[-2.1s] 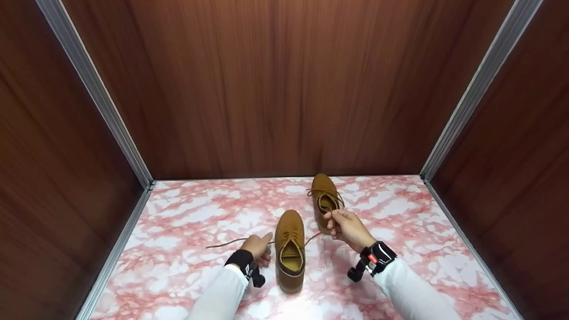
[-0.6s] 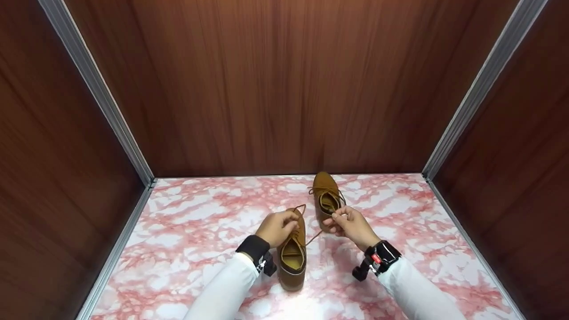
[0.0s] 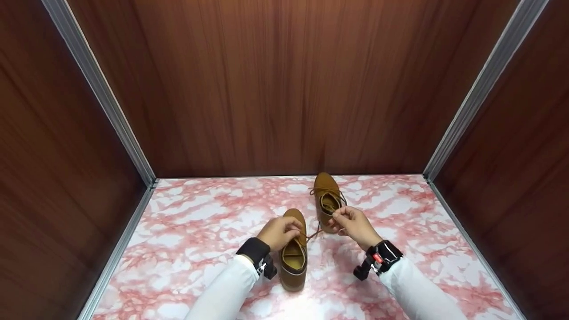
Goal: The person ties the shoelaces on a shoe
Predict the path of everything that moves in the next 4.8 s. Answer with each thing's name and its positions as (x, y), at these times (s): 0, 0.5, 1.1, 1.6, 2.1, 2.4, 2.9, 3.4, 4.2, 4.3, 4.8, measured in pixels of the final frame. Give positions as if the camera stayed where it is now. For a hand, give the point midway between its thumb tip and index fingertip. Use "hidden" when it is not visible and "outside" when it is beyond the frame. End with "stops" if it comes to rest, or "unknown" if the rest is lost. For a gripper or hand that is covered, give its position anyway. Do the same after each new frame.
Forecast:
brown shoelace: (308, 237) (309, 236) (311, 231) (312, 233) (310, 235) (310, 234) (308, 232) (306, 226) (306, 220) stops
left hand: (305, 228) (306, 227) (312, 224) (314, 227) (307, 225) (306, 221) (310, 219) (308, 219) (304, 217) stops
right hand: (337, 213) (334, 208) (330, 201) (321, 194) (316, 198) (325, 217) (320, 233) (323, 233) (326, 225) stops

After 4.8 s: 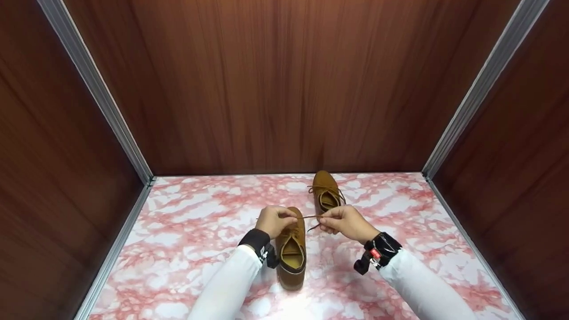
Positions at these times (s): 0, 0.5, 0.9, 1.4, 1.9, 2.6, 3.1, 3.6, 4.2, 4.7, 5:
brown shoelace: (306, 218) (305, 217) (303, 219) (294, 227) (291, 231) (293, 232) (293, 232) (293, 232) (293, 232) (293, 231) (291, 228)
left hand: (301, 214) (300, 214) (300, 214) (297, 215) (292, 222) (292, 227) (294, 226) (293, 228) (292, 227) (291, 223) (287, 217)
right hand: (323, 220) (319, 216) (312, 219) (302, 228) (299, 232) (314, 225) (310, 221) (304, 228) (305, 221) (315, 203) (314, 197)

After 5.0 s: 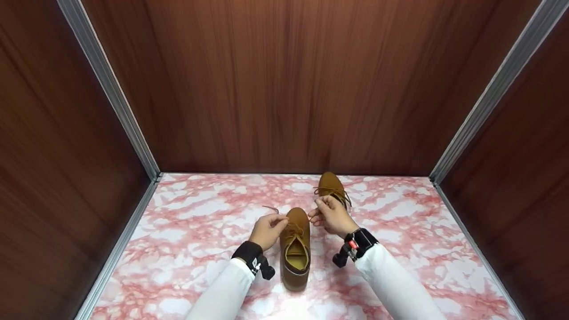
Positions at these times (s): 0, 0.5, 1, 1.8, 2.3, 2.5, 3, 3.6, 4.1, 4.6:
left hand: (292, 217) (291, 214) (290, 215) (282, 223) (281, 215) (282, 211) (278, 214) (279, 220) stops
right hand: (320, 199) (331, 197) (349, 193) (375, 204) (373, 204) (369, 202) (371, 204) (368, 211) (356, 215) (359, 213)

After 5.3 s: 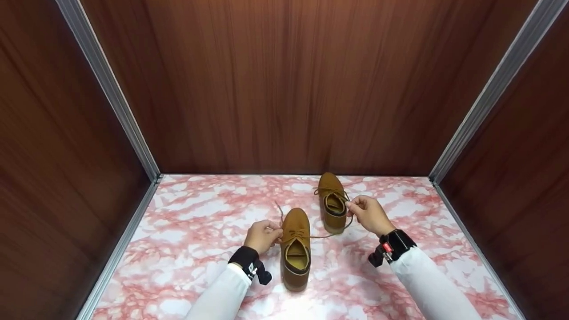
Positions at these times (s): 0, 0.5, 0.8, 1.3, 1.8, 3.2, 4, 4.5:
brown shoelace: (298, 236) (298, 236) (298, 236) (298, 230) (297, 228) (289, 227) stops
right hand: (352, 204) (337, 203) (325, 200) (305, 201) (311, 219) (297, 236) (300, 231) (302, 231)

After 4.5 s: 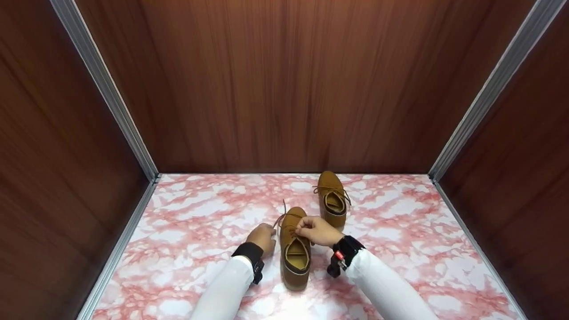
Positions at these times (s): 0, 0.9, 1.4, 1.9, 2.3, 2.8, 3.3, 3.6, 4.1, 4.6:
brown shoelace: (289, 223) (288, 225) (288, 224) (287, 225) (288, 224) (287, 224) (288, 224) (289, 224) (292, 226) (293, 234)
left hand: (279, 234) (267, 236) (268, 237) (268, 236) (267, 236) (264, 235) (268, 235) (273, 235) (282, 234) (294, 248)
right hand: (301, 231) (302, 231) (302, 229) (302, 227) (303, 226) (304, 226) (305, 225) (305, 225) (306, 222) (305, 218)

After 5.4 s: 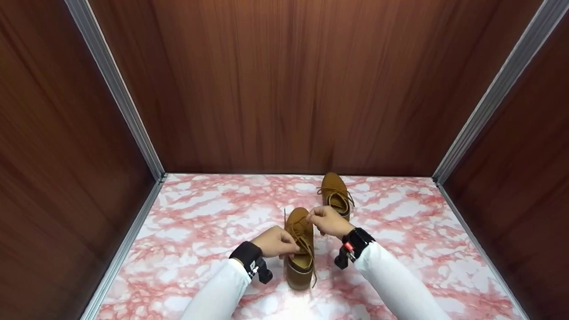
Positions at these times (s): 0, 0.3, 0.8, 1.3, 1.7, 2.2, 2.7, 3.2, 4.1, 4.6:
left hand: (301, 248) (294, 229) (295, 230) (299, 238) (301, 229) (306, 228) (304, 227) stops
right hand: (312, 218) (312, 218) (313, 219) (313, 218) (313, 217) (312, 216) (317, 216) (315, 242) (316, 237) (318, 234)

